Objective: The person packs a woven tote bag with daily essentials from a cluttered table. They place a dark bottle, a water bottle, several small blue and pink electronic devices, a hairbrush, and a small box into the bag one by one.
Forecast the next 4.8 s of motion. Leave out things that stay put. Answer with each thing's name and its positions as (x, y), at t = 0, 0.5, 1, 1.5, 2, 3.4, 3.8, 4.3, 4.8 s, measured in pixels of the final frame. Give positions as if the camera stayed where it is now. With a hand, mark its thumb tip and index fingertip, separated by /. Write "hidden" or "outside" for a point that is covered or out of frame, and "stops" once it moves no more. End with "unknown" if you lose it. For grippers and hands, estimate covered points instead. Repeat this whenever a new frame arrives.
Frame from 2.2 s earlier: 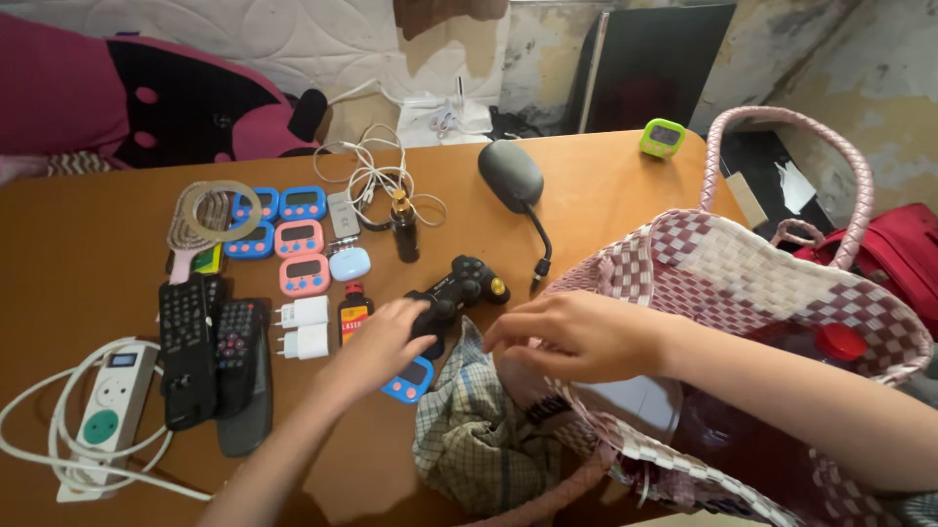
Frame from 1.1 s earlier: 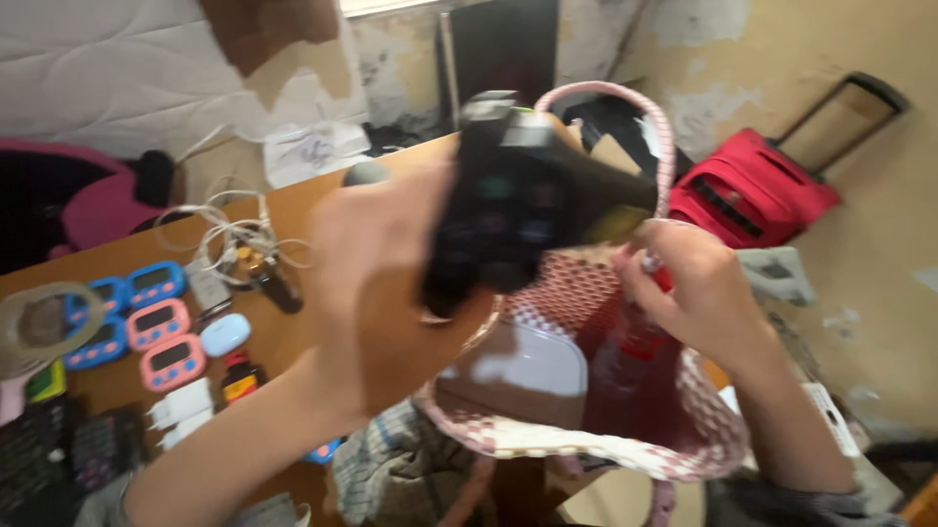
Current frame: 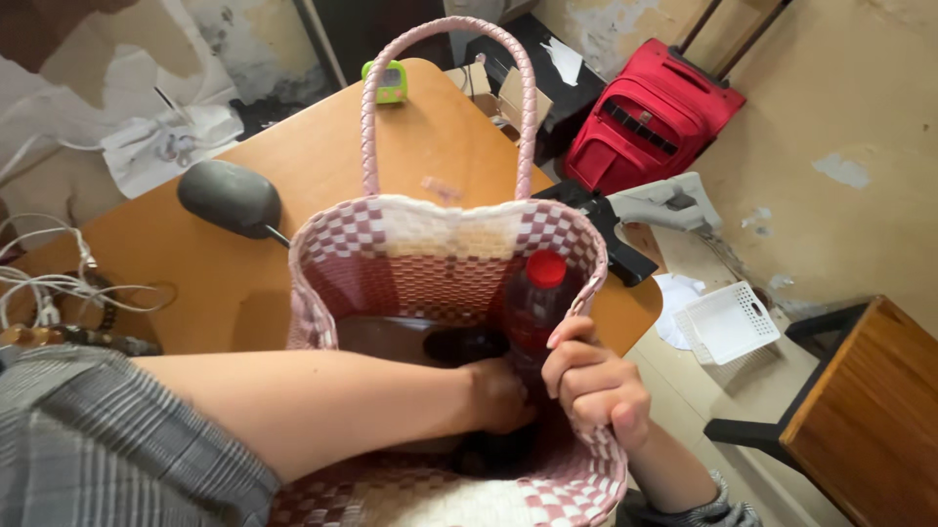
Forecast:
black game controller: (481, 384) (504, 411) (499, 429) (517, 442) (524, 440) (535, 413) stops
pink and white woven tote bag: (451, 366) (452, 366) (456, 368) (460, 368) (464, 367) (462, 361) (459, 370) (418, 403) (449, 377)
left hand: (525, 413)/(517, 410) (511, 405)/(520, 405) (519, 416)/(513, 415) (536, 427)/(524, 426) (545, 435)/(523, 437) (381, 226)/(341, 159) (404, 139)/(425, 138) (338, 185)/(322, 95) (319, 169)/(345, 166)
right hand: (623, 408)/(594, 425) (627, 405)/(601, 428) (632, 401)/(602, 425) (635, 400)/(604, 424) (637, 396)/(606, 422) (547, 267)/(555, 265) (536, 287)/(537, 298) (464, 307)/(477, 322) (507, 279)/(502, 288)

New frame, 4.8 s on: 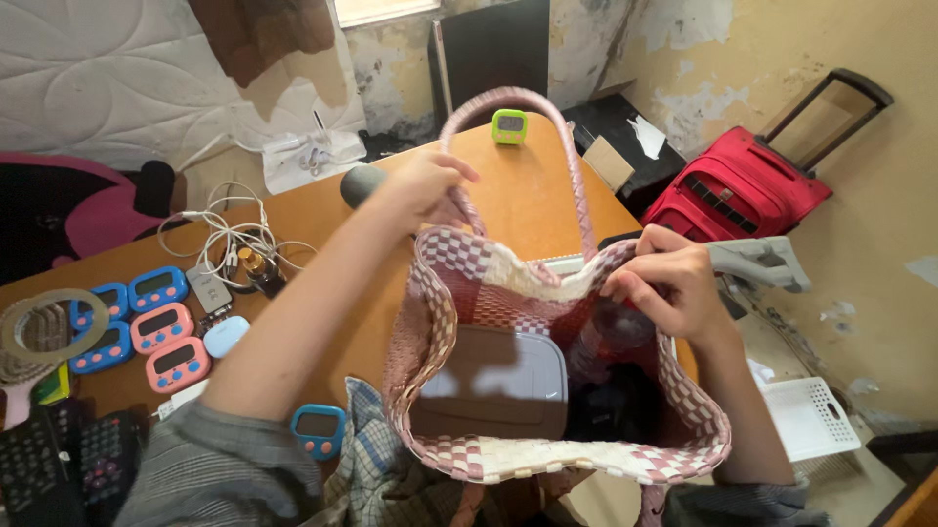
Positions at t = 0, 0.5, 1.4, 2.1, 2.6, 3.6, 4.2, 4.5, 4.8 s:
dark bottle with gold cap: (262, 272) (262, 272) (293, 237) (607, 303) hidden hidden hidden hidden (560, 306)
left hand: (457, 178)/(474, 179) (415, 188)/(414, 157) (295, 242)/(244, 198) (582, 344)/(593, 328) (568, 327)/(584, 305) (594, 311)/(601, 297) (576, 339)/(613, 301) (565, 322)/(590, 294) (521, 307)/(526, 294)
right hand: (621, 276)/(614, 285) (602, 292)/(595, 269) (608, 316)/(596, 291) (675, 360)/(679, 372) (686, 346)/(689, 367) (674, 341)/(649, 316) (671, 333)/(656, 320) (647, 311)/(638, 294) (627, 301)/(620, 278)

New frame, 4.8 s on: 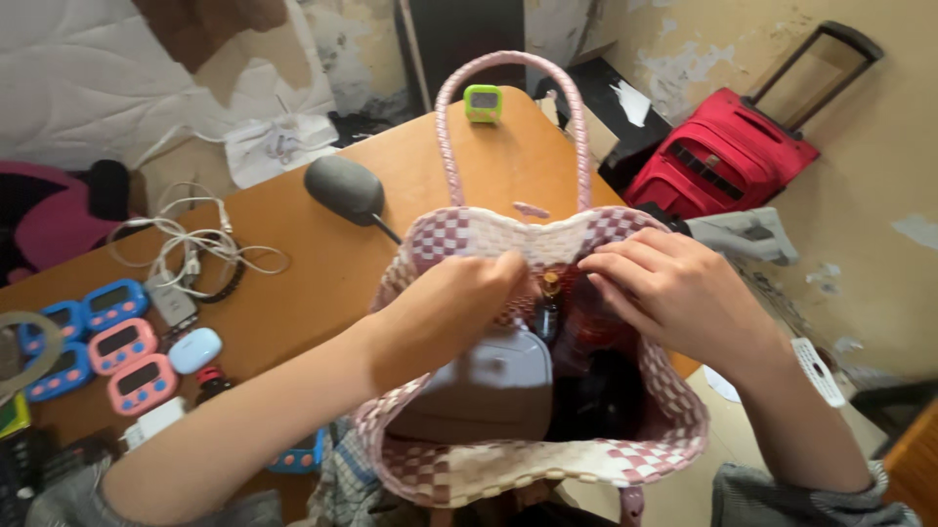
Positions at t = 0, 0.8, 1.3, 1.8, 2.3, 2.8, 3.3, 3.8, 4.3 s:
small syrup bottle with red cap: (214, 385) (214, 385) (214, 385) (211, 395) (221, 371) (216, 359) (404, 278) (490, 341) hidden
clear water bottle with red cap: (594, 315) (577, 300) stops
pink and white woven tote bag: (535, 359) (505, 362) (505, 362) (505, 362) (505, 362) (505, 362) (505, 362) (524, 356) (526, 352)
left hand: (494, 302)/(498, 289) (326, 465)/(352, 408) (213, 416)/(187, 417) (253, 385)/(193, 395) (258, 378)/(213, 336) (264, 361)/(176, 322) (420, 327)/(323, 146) (494, 358)/(493, 325) (478, 388)/(487, 366)
right hand: (599, 293)/(591, 270) (355, 307)/(325, 282) (341, 348)/(329, 342) (342, 350)/(319, 342) (341, 349)/(324, 340) (336, 337)/(319, 328) (446, 339)/(429, 212) (568, 389)/(540, 348) (620, 382)/(584, 365)

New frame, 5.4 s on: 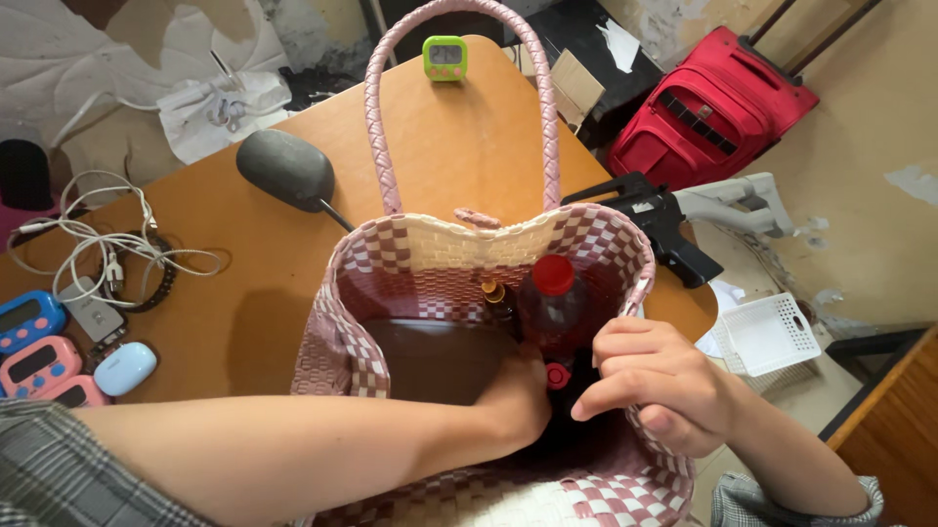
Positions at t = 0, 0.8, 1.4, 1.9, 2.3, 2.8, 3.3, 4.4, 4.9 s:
small syrup bottle with red cap: (555, 384) (537, 405) stops
pink digital timer: (70, 395) (70, 395) (70, 395) (70, 395) (62, 397) (339, 367) (431, 348) hidden hidden
pink and white woven tote bag: (491, 369) (488, 391) (482, 381) (482, 381) (482, 381) (482, 381) (490, 386) (486, 381) (479, 378)
left hand: (532, 389)/(532, 364) (439, 363)/(445, 345) (58, 441)/(74, 408) (127, 397)/(94, 398) (130, 380)/(33, 387) (393, 392)/(331, 317) (355, 407)/(357, 403) (323, 401)/(340, 409) (318, 394)/(332, 405)
right hand: (651, 411)/(588, 404) (542, 382)/(516, 362) (203, 444)/(168, 434) (255, 431)/(241, 418) (199, 445)/(174, 430) (399, 338)/(349, 259) (447, 347)/(444, 331) (384, 358)/(385, 354) (403, 395)/(398, 383)

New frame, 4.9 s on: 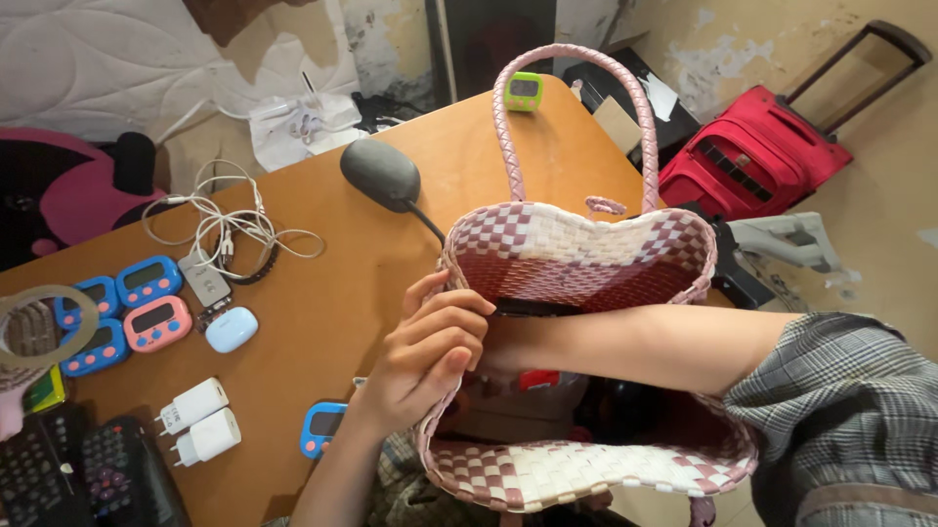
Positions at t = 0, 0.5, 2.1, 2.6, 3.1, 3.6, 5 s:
clear water bottle with red cap: (535, 379) (645, 315) (664, 296) stops
left hand: (467, 350)/(467, 365) (470, 356)/(472, 369) (475, 351)/(479, 366) (478, 353)/(482, 368) (478, 353)/(478, 368) (479, 353)/(480, 365) (172, 328)/(160, 306)
right hand: (476, 387)/(469, 376) (674, 305)/(657, 286) (467, 327)/(475, 320) (469, 301)/(457, 299) (480, 300)/(500, 304) (488, 364)/(484, 352) (379, 344)/(344, 344)

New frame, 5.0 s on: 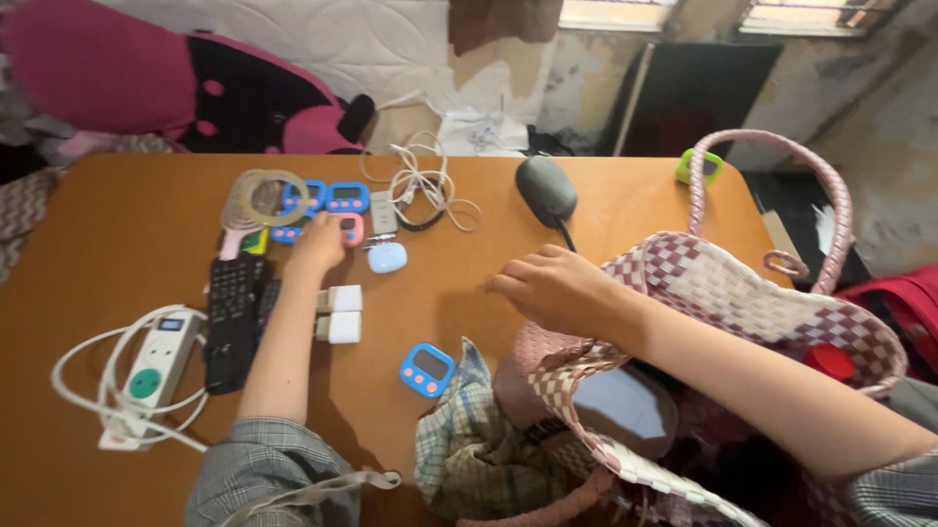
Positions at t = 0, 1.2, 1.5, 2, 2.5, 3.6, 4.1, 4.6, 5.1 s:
pink digital timer: (344, 230) (375, 212) (474, 233) (666, 307) (683, 355) hidden hidden hidden hidden
clear water bottle with red cap: (806, 376) (806, 376) (806, 376) (806, 376) (806, 376) (806, 376) (806, 376) (641, 409) (682, 122)
pink and white woven tote bag: (703, 392) (703, 392) (703, 392) (703, 392) (724, 396) (701, 360) (702, 363) (709, 373) (697, 383)
left hand: (342, 236)/(341, 217) (396, 220)/(355, 201) (487, 276)/(449, 216) (552, 368)/(558, 341) (574, 399)/(558, 372) (572, 394)/(558, 374) (578, 388)/(562, 371) (588, 397)/(566, 377) (601, 290)/(543, 197)
right hand: (517, 300)/(490, 288) (496, 294)/(471, 245) (497, 266)/(506, 192) (644, 336)/(624, 284) (666, 366)/(659, 349) (543, 401)/(534, 388) (560, 418)/(543, 392) (669, 435)/(612, 365) (668, 193)/(707, 104)

